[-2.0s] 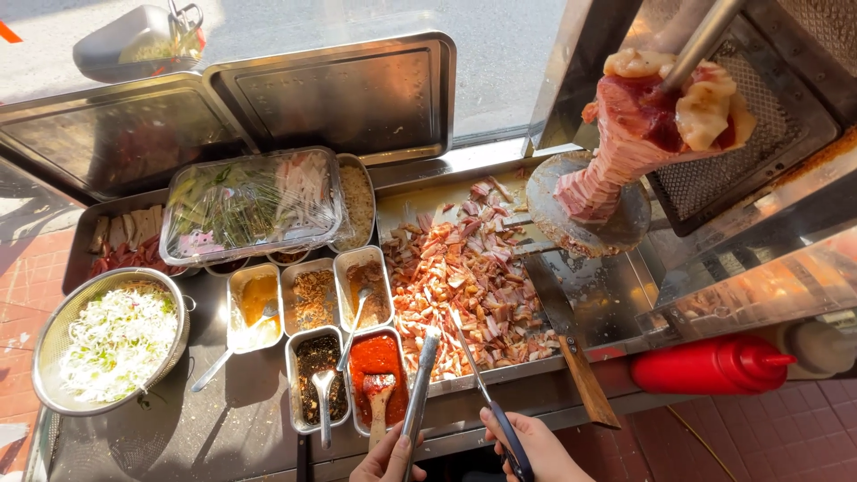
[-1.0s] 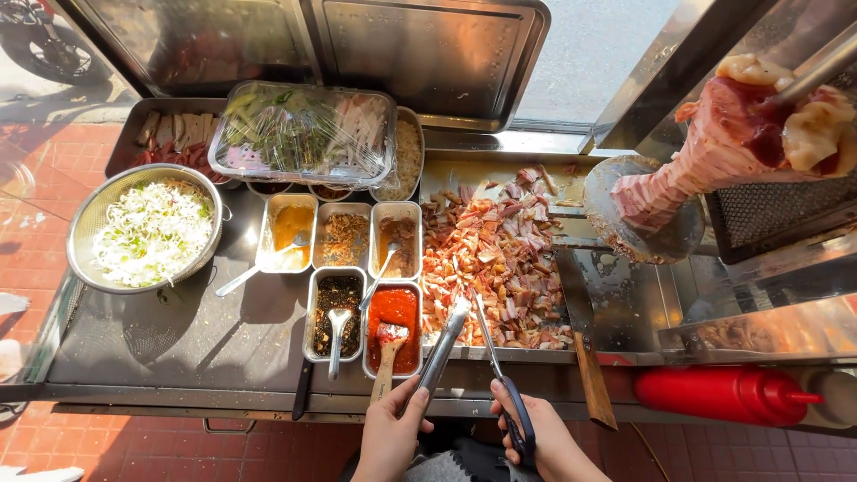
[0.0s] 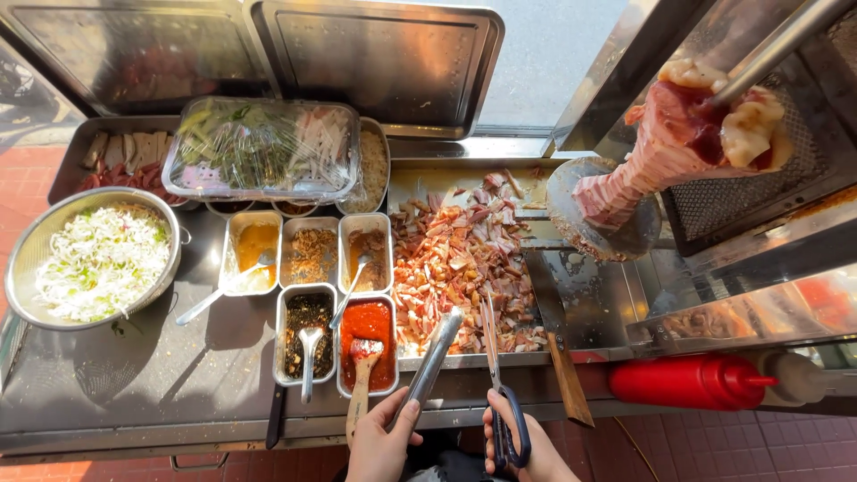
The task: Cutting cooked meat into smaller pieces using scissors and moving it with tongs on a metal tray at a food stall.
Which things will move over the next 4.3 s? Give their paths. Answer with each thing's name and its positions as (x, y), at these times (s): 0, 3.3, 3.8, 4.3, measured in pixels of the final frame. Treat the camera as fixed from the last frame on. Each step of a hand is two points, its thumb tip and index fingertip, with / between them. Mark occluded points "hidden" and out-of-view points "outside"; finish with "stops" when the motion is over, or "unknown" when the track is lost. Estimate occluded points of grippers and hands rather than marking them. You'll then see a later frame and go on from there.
metal tongs: (431, 361) (440, 320) stops
dark-handled kitchen scissors: (497, 386) (222, 368) (231, 325) (231, 325)
left hand: (416, 400)/(409, 388) (185, 439)/(134, 402) unknown

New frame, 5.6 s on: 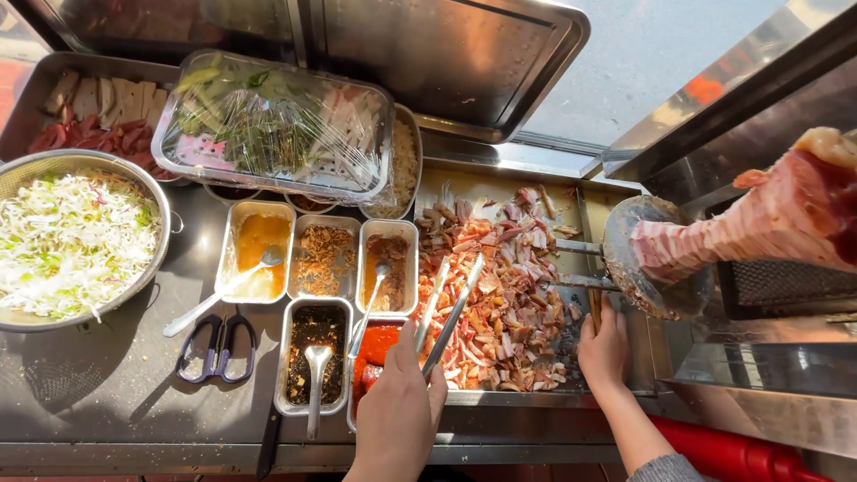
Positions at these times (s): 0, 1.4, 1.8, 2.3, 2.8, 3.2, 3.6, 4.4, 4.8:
metal tongs: (442, 319) (455, 247) (459, 248) (494, 202) (509, 199) (497, 227) (463, 236) (423, 218) (432, 241)
long wooden-handled knife: (592, 278) (525, 297) (540, 321) (551, 285) (553, 292) (552, 277) (538, 264) (527, 294) (521, 297)
left hand: (439, 371)/(410, 327) (430, 284)/(435, 286) (424, 288)/(432, 298) (474, 228)/(482, 218) (489, 219)/(493, 210) (463, 240)/(478, 241) (430, 271)/(436, 267) (389, 254)/(393, 278) (394, 277)/(403, 298)
right hand: (591, 315)/(604, 296) (562, 362)/(555, 325) (567, 396)/(573, 358) (554, 349)/(569, 325) (555, 359)/(571, 336) (557, 339)/(570, 315) (544, 324)/(557, 300) (570, 360)/(566, 326) (556, 365)/(552, 326)

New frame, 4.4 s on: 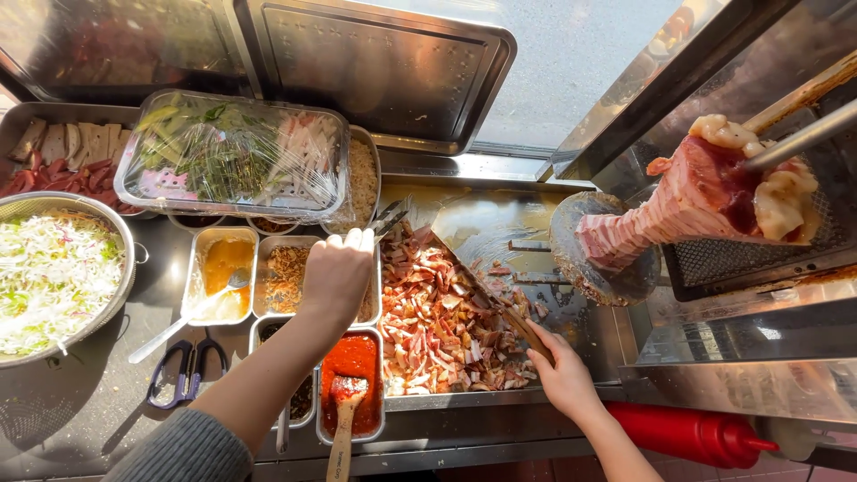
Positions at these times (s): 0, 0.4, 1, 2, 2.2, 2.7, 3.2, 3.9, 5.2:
metal tongs: (379, 228) (391, 249) (452, 347) (442, 343) (444, 352) (451, 352) (433, 376) (358, 374) (368, 340)
long wooden-handled knife: (487, 292) (481, 296) (522, 361) (539, 411) (561, 401) (565, 384) (578, 365) (563, 336) (550, 287)
left hand: (346, 263)/(351, 286) (354, 285)/(364, 305) (401, 395)/(427, 363) (389, 392)/(419, 360) (404, 408)/(416, 370) (433, 398)/(433, 362) (419, 428)/(410, 387) (354, 427)/(335, 388) (361, 397)/(347, 355)
right hand: (529, 351)/(525, 319) (516, 357)/(511, 320) (556, 435)/(538, 410) outside/(570, 476) (597, 471)/(578, 449) (578, 446)/(572, 424) (571, 423)/(593, 396) (553, 383)/(588, 366) (563, 348)/(577, 309)

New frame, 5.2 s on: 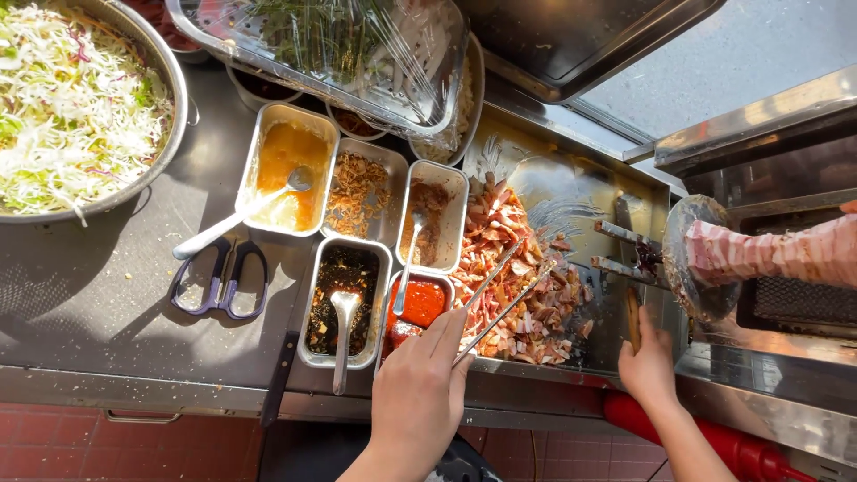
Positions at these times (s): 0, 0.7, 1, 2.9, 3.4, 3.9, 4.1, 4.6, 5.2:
metal tongs: (490, 301) (517, 306) (526, 320) (532, 330) (530, 312) (541, 337) (531, 338) (534, 365) (597, 325)
long wooden-handled knife: (628, 278) (595, 333) (620, 351) hidden hidden hidden (585, 375) (607, 386) (687, 403)
left hand: (468, 360)/(464, 312) (487, 367)/(487, 316) (494, 373)/(499, 323) (507, 376)/(512, 342) (521, 344)/(511, 344) (517, 389)/(521, 349) (508, 390)/(508, 350) (507, 424)/(513, 384) (577, 390)/(556, 337)
right hand: (627, 341)/(648, 307) (615, 424)/(625, 376) (634, 434)/(641, 393) unknown

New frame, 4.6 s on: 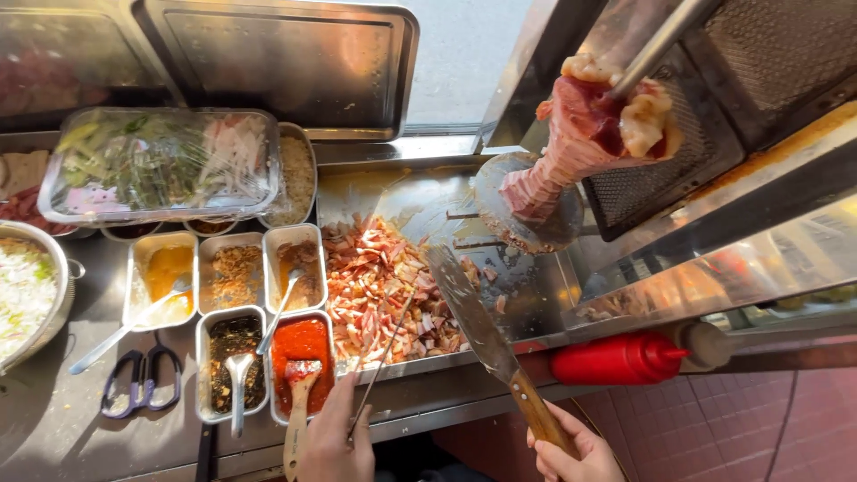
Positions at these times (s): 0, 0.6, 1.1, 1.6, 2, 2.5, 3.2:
metal tongs: (375, 351) (386, 296) (481, 197) (455, 201) (362, 316) (361, 354) (340, 329)
long wooden-handled knife: (493, 348) (522, 330) (570, 160) (544, 231) (489, 366) (477, 349) (480, 298)
left hand: (368, 411)/(353, 373) (378, 353)/(358, 319) (463, 235)/(472, 220) (430, 256)/(430, 233) (335, 374)/(333, 331) (337, 408)/(325, 367) (341, 381)/(320, 354)
right hand: (540, 445)/(535, 400) (559, 427)/(568, 391) (569, 280)/(602, 237) (546, 321)/(571, 287) (500, 421)/(511, 388) (490, 401)/(499, 368) (499, 364)/(506, 333)

